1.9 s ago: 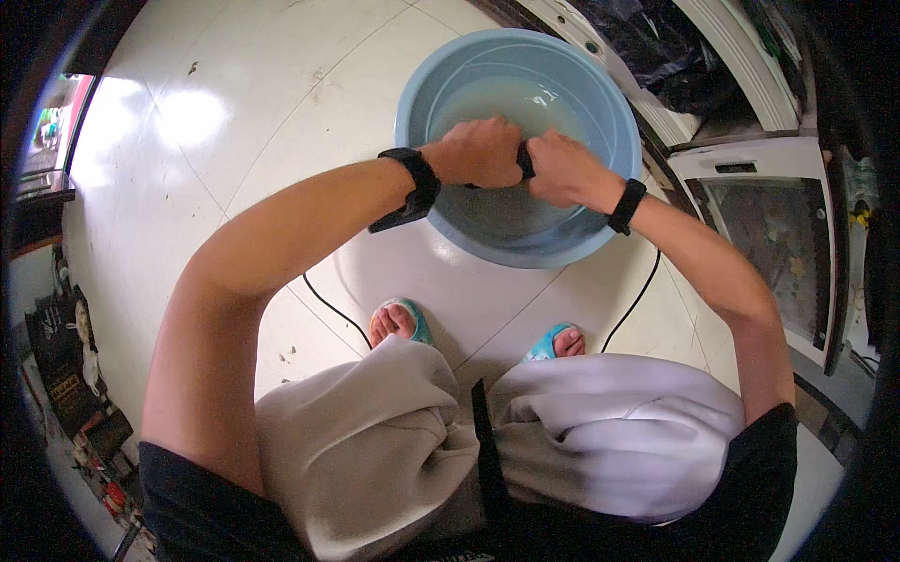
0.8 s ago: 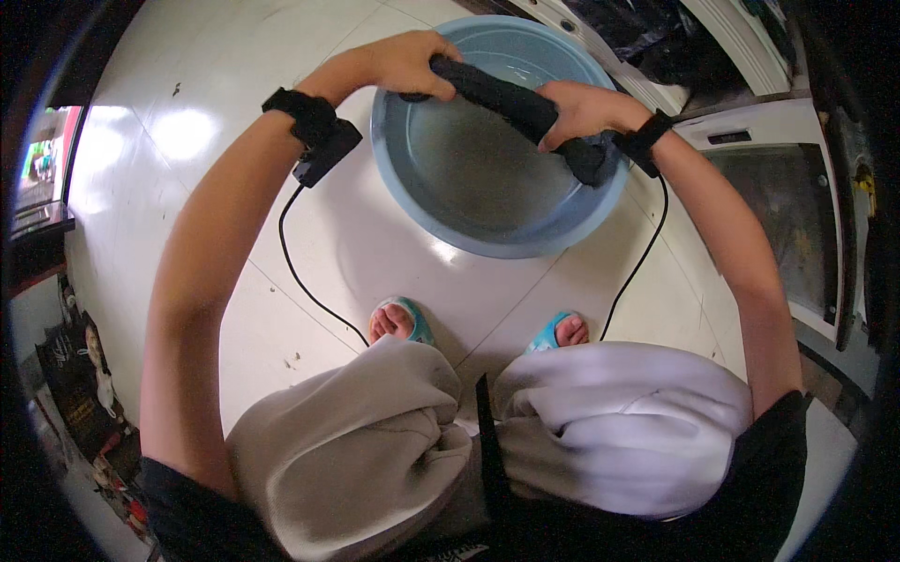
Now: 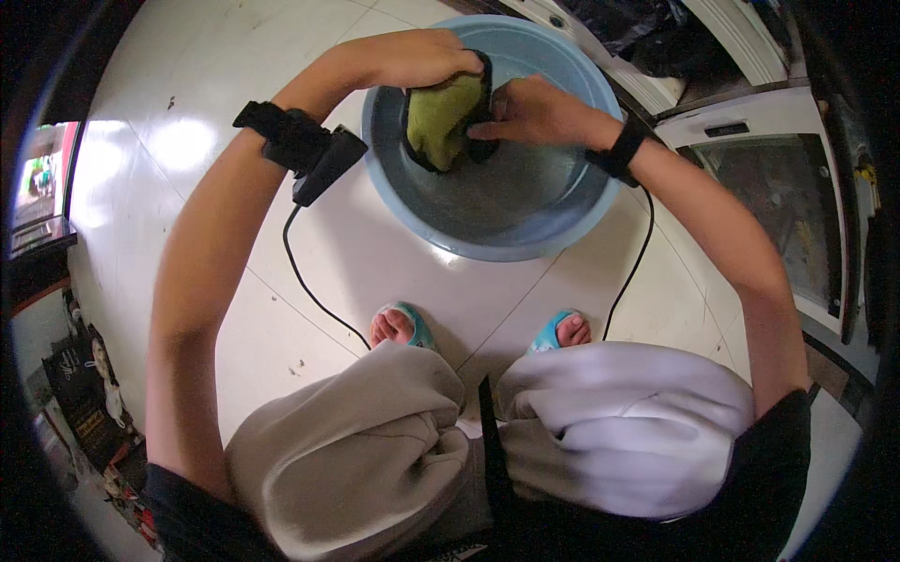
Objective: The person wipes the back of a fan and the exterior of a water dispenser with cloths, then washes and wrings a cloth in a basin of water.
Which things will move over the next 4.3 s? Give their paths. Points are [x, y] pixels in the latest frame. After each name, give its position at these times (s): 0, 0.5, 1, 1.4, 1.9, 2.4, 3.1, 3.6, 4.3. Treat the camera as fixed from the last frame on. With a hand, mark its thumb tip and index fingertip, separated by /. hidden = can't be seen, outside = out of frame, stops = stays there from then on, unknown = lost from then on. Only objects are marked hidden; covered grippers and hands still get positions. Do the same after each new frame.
green and dark grey cloth: [447, 115] [471, 99] [496, 73] [513, 136] [502, 105] [510, 52] [508, 11] [503, 156] [494, 148]
left hand: [483, 68]/[460, 75] [437, 37]/[420, 48] [409, 22]/[387, 43] [429, 136]/[460, 107] [351, 96]/[387, 70] [248, 23]/outside outside [412, 216]/[429, 207] [468, 236]/[436, 233]
right hand: [498, 122]/[511, 121] [562, 48]/[565, 35] [607, 15]/[610, 17] [625, 126]/[612, 114] [689, 111]/[680, 96] [779, 69]/[759, 43] [770, 32]/[747, 9] [634, 198]/[624, 184] [581, 220]/[587, 204]

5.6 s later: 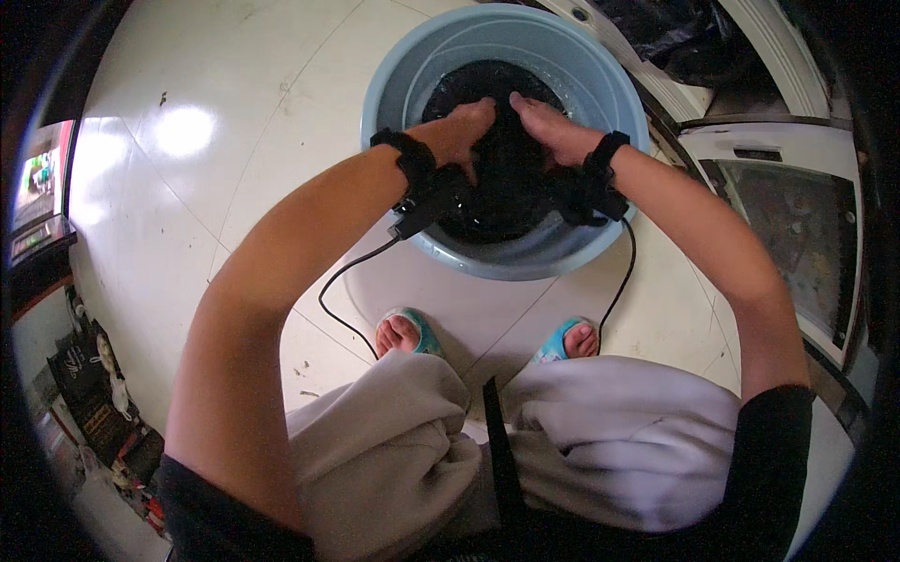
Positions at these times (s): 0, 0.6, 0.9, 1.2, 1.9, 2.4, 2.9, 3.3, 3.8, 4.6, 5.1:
green and dark grey cloth: [502, 152] [495, 147] [494, 155] [531, 157] [499, 150] [501, 149] [503, 150] [501, 165] [502, 175] [514, 144] [506, 140]
left hand: [471, 175]/[494, 105] [484, 145]/[489, 120] [473, 150]/[484, 133] [521, 149]/[539, 120] [469, 94]/[451, 83] [468, 111]/[463, 110] [483, 120]/[463, 118] [476, 130]/[488, 91] [487, 136]/[496, 119] [485, 126]/[486, 105] [485, 133]/[480, 135]
right hand: [509, 88]/[502, 101] [488, 91]/[479, 112] [480, 101]/[473, 127] [529, 97]/[529, 113] [529, 111]/[515, 84] [532, 132]/[538, 131] [518, 108]/[544, 108] [498, 71]/[495, 77] [500, 102]/[492, 117] [523, 94]/[522, 93] [529, 134]/[538, 139]

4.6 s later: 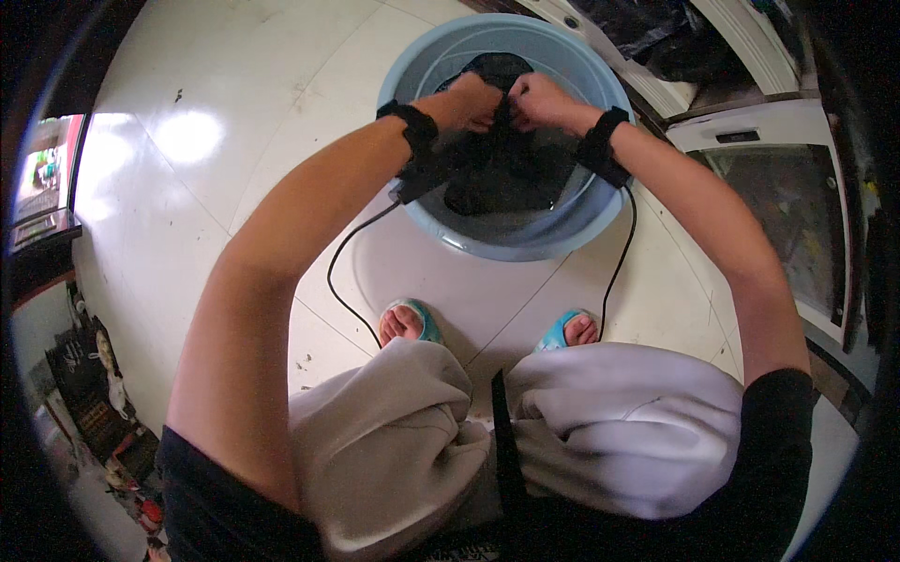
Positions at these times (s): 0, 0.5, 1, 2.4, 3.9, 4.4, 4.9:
green and dark grey cloth: [503, 143] [495, 140] [486, 146] [487, 137] [489, 111] [493, 118] [486, 116]
left hand: [476, 128]/[476, 109] [476, 134]/[471, 137] [469, 161]/[482, 105] [482, 118]/[474, 115] [465, 152]/[476, 122] [475, 116]/[458, 111] [470, 183]/[487, 117]
right hand: [510, 96]/[509, 95] [517, 132]/[525, 137] [474, 90]/[478, 112] [503, 131]/[513, 132] [481, 98]/[484, 118] [508, 97]/[531, 92] [475, 110]/[487, 123]

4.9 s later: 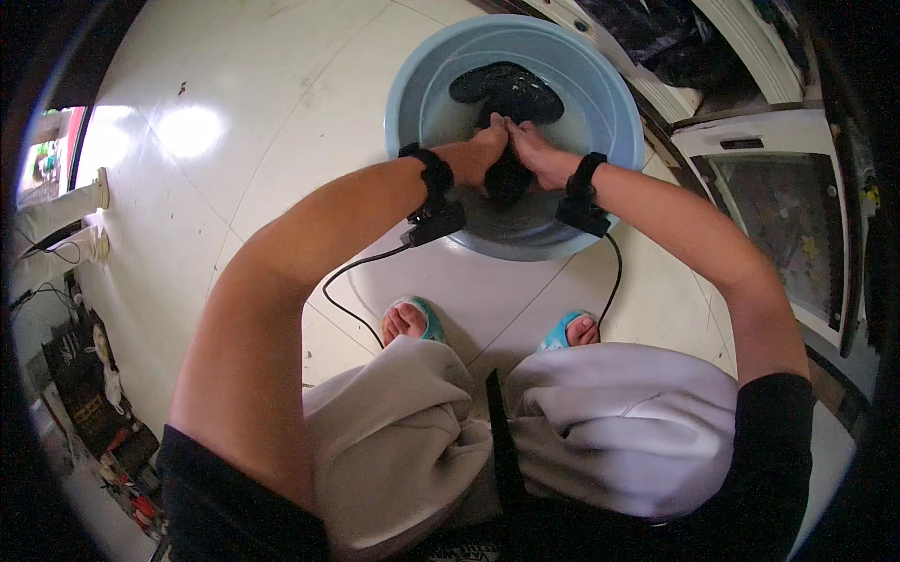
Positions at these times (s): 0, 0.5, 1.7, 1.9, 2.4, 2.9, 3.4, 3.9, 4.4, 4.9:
green and dark grey cloth: [506, 118] [514, 119] [522, 160] [518, 178] [522, 202] [505, 93] [497, 110] [513, 128] [508, 88] [507, 94]
left hand: [487, 183]/[507, 119] [486, 178]/[497, 125] [513, 182]/[522, 108] [504, 196]/[501, 122] [502, 208]/[505, 196] [491, 43]/[515, 74] [476, 38]/[521, 70] [511, 59]/[535, 89] [476, 35]/[527, 50] [493, 44]/[525, 56]
right hand: [498, 111]/[506, 125] [508, 118]/[506, 136] [530, 160]/[516, 105] [526, 185]/[511, 125] [550, 222]/[527, 197] [492, 104]/[506, 72] [484, 140]/[474, 89] [488, 104]/[491, 91] [498, 46]/[501, 40] [484, 47]/[492, 50]

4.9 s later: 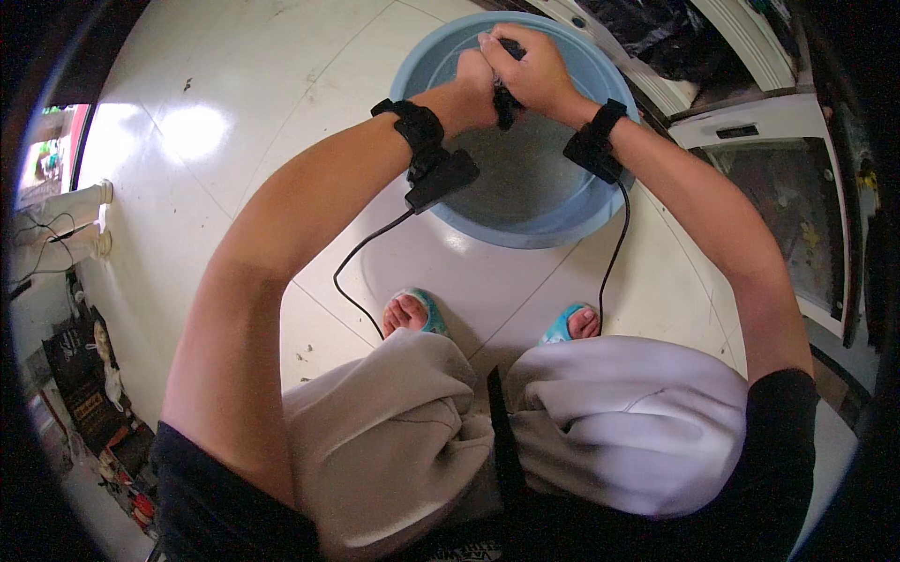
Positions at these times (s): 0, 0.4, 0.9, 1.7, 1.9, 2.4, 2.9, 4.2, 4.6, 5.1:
green and dark grey cloth: [505, 87] [505, 89] [513, 85] [506, 96] [511, 91] [511, 93] [517, 74] [513, 81] [514, 73] [552, 55]
left hand: [490, 40]/[522, 51] [489, 60]/[506, 71] [486, 47]/[504, 59] [493, 20]/[533, 53] [490, 34]/[527, 55] [487, 53]/[510, 64] [484, 20]/[497, 49] [493, 45]/[500, 55] [479, 52]/[493, 60] [525, 4]/[530, 3]
right hand: [481, 41]/[489, 44] [486, 35]/[492, 51] [512, 31]/[510, 44] [487, 92]/[488, 60] [486, 52]/[489, 46] [495, 39]/[497, 59] [514, 41]/[508, 38] [521, 39]/[509, 51] [541, 29]/[523, 24] [606, 75]/[581, 18]

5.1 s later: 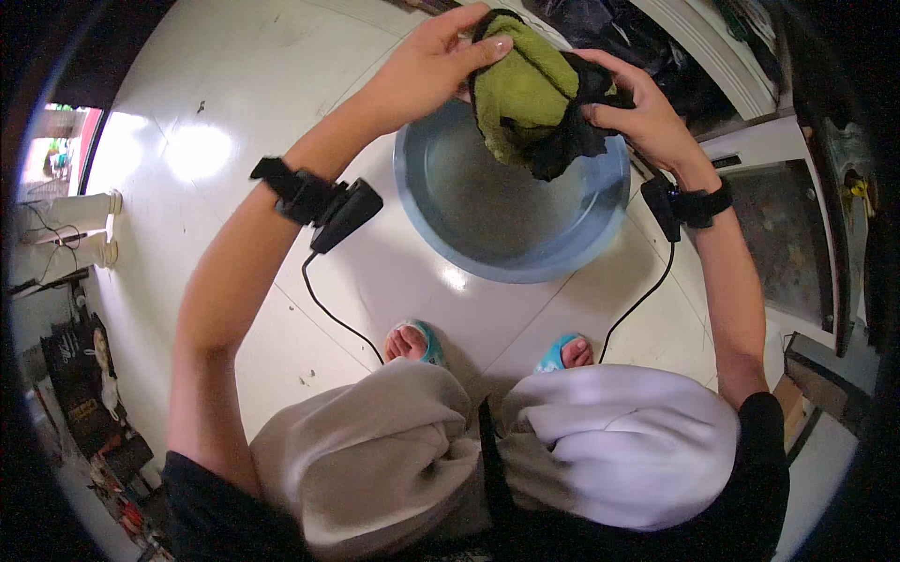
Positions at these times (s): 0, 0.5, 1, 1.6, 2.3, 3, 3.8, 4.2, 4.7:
green and dark grey cloth: [537, 96] [478, 87] [473, 54] [554, 71] [536, 96] [525, 89] [518, 66] [536, 76] [516, 69]
left hand: [511, 48]/[516, 46] outside outside outside [559, 107]/[563, 53] [518, 24]/[543, 19] [542, 10]/outside outside outside
right hand: [588, 111]/[565, 57] [576, 109]/[552, 59] [603, 93]/[589, 72] [707, 42]/[684, 29] [604, 77]/[571, 57] [607, 55]/[577, 24] [559, 62]/[549, 6] [495, 142]/[491, 95] [503, 170]/[506, 158]

